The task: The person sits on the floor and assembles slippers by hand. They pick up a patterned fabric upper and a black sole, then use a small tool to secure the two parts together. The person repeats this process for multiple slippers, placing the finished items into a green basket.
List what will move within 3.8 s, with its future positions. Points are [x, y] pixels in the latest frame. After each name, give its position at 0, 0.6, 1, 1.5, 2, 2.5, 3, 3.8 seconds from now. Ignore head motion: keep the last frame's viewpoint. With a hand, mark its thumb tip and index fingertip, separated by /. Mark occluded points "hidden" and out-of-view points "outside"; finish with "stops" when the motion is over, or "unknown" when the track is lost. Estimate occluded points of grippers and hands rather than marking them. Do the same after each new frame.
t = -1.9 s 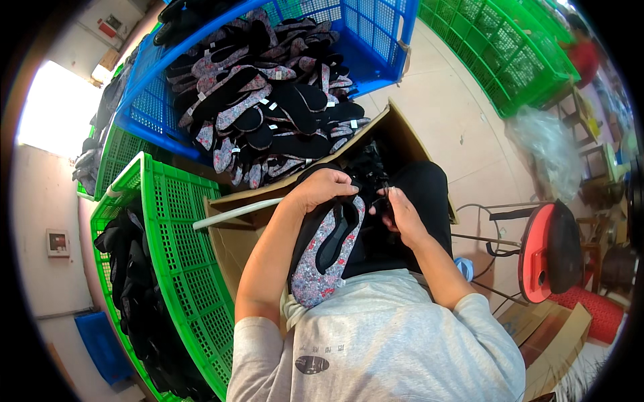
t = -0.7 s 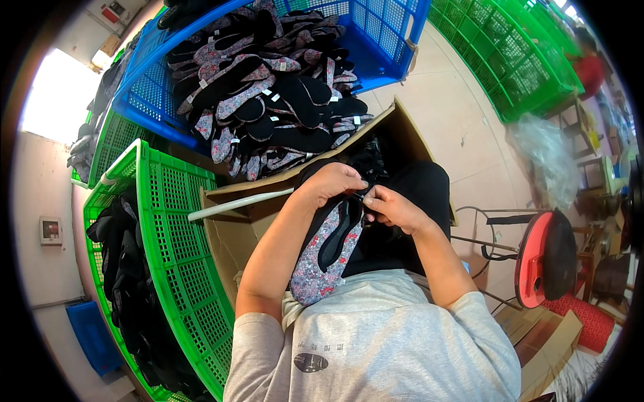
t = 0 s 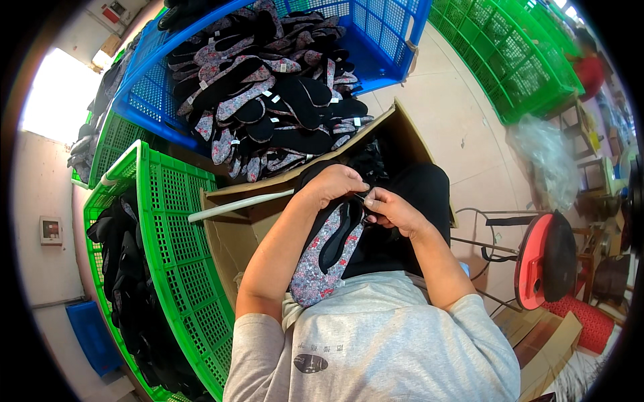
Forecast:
floral fabric slipper with black sole: [327, 250] [328, 251] [327, 252] [330, 254] [332, 256] [332, 256] [331, 256] [332, 263]
small metal thread snips: [362, 199] [363, 200] [364, 199] [366, 215] [363, 215] [362, 213] [365, 208] [355, 202]
left hand: [366, 187]/[360, 190] [367, 187]/[360, 191] [364, 179]/[363, 177] [344, 215]/[351, 199] [345, 211]/[344, 200] [346, 211]/[345, 201] [347, 211]/[345, 202] [340, 220]/[341, 195]
right hand: [366, 201]/[369, 205] [366, 202]/[370, 205] [368, 202]/[370, 206] [372, 214]/[369, 218] [365, 221]/[367, 220] [364, 219]/[368, 216] [361, 212]/[361, 209] [352, 217]/[352, 191]

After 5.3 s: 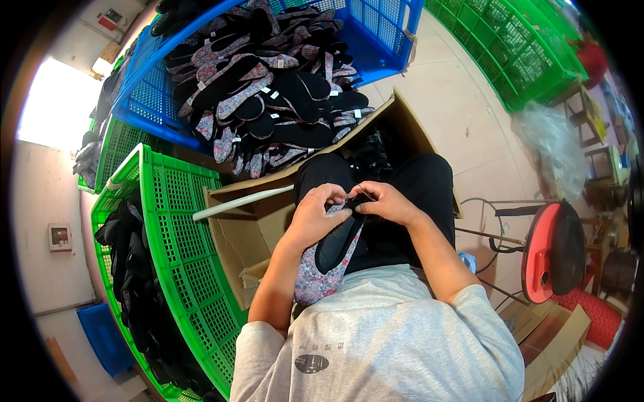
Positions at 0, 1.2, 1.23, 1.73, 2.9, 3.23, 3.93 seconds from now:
small metal thread snips: [360, 199] [363, 196] [363, 196] [363, 195] [355, 215] [350, 213] [345, 212]
left hand: [343, 211]/[344, 203] [351, 209]/[351, 204] [351, 209]/[351, 204] [346, 215]/[345, 212] [328, 205]/[326, 207] stops
right hand: [359, 211]/[351, 199] [364, 207]/[351, 194] [364, 207]/[351, 194] [364, 207]/[352, 194] [359, 225]/[358, 219] [349, 222]/[355, 212] [343, 220]/[351, 210]

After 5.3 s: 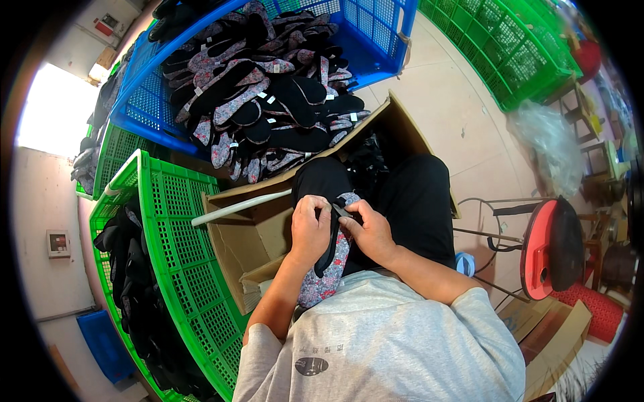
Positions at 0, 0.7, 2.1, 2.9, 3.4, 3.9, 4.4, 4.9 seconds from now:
floral fabric slipper with black sole: [331, 252] [331, 252] [325, 251] [337, 251] [340, 250] [336, 266] [331, 266] [333, 246]
small metal thread snips: [344, 213] [344, 213] [365, 210] [361, 196] [366, 191] [371, 212] [363, 214] [360, 204]
left hand: [327, 205]/[322, 207] [326, 205]/[321, 207] [339, 209]/[344, 188] [335, 208]/[331, 200] [344, 210]/[348, 190] [339, 228]/[345, 216] [322, 230]/[341, 230] [318, 217]/[327, 206]
right hand: [342, 220]/[349, 213] [343, 220]/[349, 212] [358, 218]/[362, 204] [357, 211]/[359, 187] [365, 205]/[364, 191] [371, 225]/[359, 217] [350, 234]/[341, 225] [344, 215]/[340, 211]

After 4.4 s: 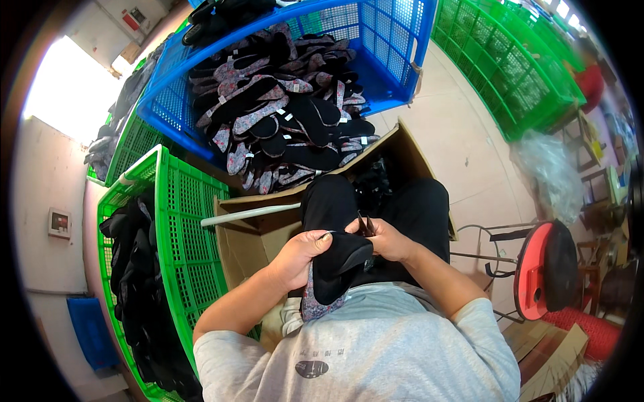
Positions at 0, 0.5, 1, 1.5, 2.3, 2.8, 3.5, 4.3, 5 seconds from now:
floral fabric slipper with black sole: [332, 271] [336, 253] [332, 266] [336, 269] [329, 263] [329, 265] [329, 265] [310, 227] [316, 218]
small metal thread snips: [365, 226] [364, 219] [364, 233] [356, 245] [360, 244] [361, 244] [360, 242] [369, 235] [378, 222]
left hand: [327, 236]/[344, 239] [324, 225]/[334, 216] [339, 217]/[334, 226] [344, 221]/[337, 223] [313, 227]/[306, 223] [307, 233]/[300, 230] [308, 231]/[301, 228] [270, 212]/[280, 208] [324, 223]/[320, 217]
right hand: [352, 243]/[345, 235] [348, 228]/[345, 225] [349, 246]/[351, 239] [349, 253]/[358, 249] [352, 250]/[356, 248] [352, 250]/[356, 252] [350, 247]/[355, 251] [358, 242]/[355, 237] [365, 223]/[358, 219]

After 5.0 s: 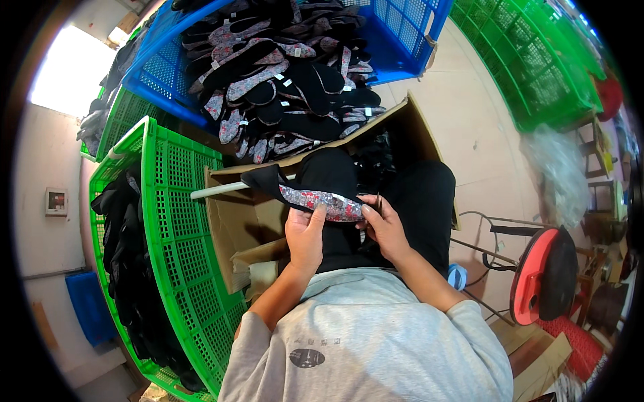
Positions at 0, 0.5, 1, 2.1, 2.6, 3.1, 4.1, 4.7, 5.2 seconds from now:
floral fabric slipper with black sole: [310, 197] [311, 196] [310, 195] [313, 188] [313, 188] [313, 188] [315, 187] [249, 176] [241, 173]
small metal thread snips: [378, 205] [377, 198] [379, 197] [382, 196] [381, 195] [381, 195] [383, 196] [388, 197] [391, 195]
left hand: [318, 204]/[315, 197] [322, 202]/[321, 196] [323, 199]/[322, 194] [331, 189]/[329, 187] [333, 190]/[330, 188] [333, 190]/[330, 188] [333, 190]/[331, 188] [235, 177]/[239, 164] [229, 177]/[229, 168]
right hand: [364, 206]/[356, 200] [365, 194]/[361, 200] [369, 193]/[361, 199] [372, 207]/[376, 188] [372, 204]/[374, 187] [372, 203]/[373, 188] [376, 199]/[377, 187] [379, 200]/[380, 190] [381, 201]/[381, 191]

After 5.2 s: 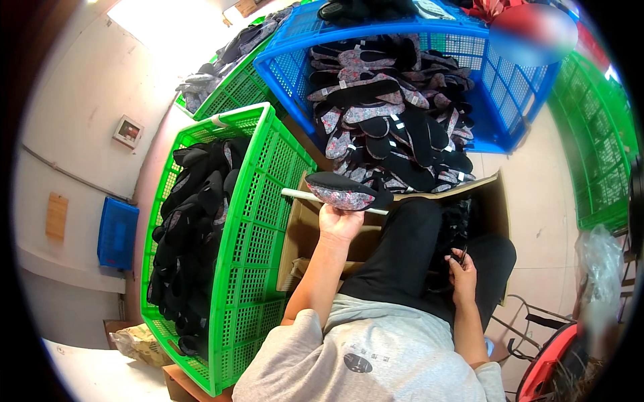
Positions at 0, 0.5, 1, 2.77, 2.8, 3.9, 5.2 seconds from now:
floral fabric slipper with black sole: [345, 191] [344, 191] [349, 202] [387, 222] [387, 222] [386, 221] [392, 222]
small metal thread snips: [461, 257] [459, 258] [461, 259] [431, 248] [431, 248] [414, 255] [419, 254]
left hand: [333, 190]/[337, 182] [331, 192]/[336, 182] [333, 194]/[341, 185] [360, 203]/[393, 199] [360, 203]/[393, 199] [364, 207]/[389, 201] [364, 205]/[394, 204]
right hand: [451, 259]/[453, 250] [450, 260]/[453, 251] [451, 258]/[451, 255] [419, 248]/[418, 252] [420, 247]/[418, 251] [409, 260]/[408, 252] [415, 257]/[412, 253]

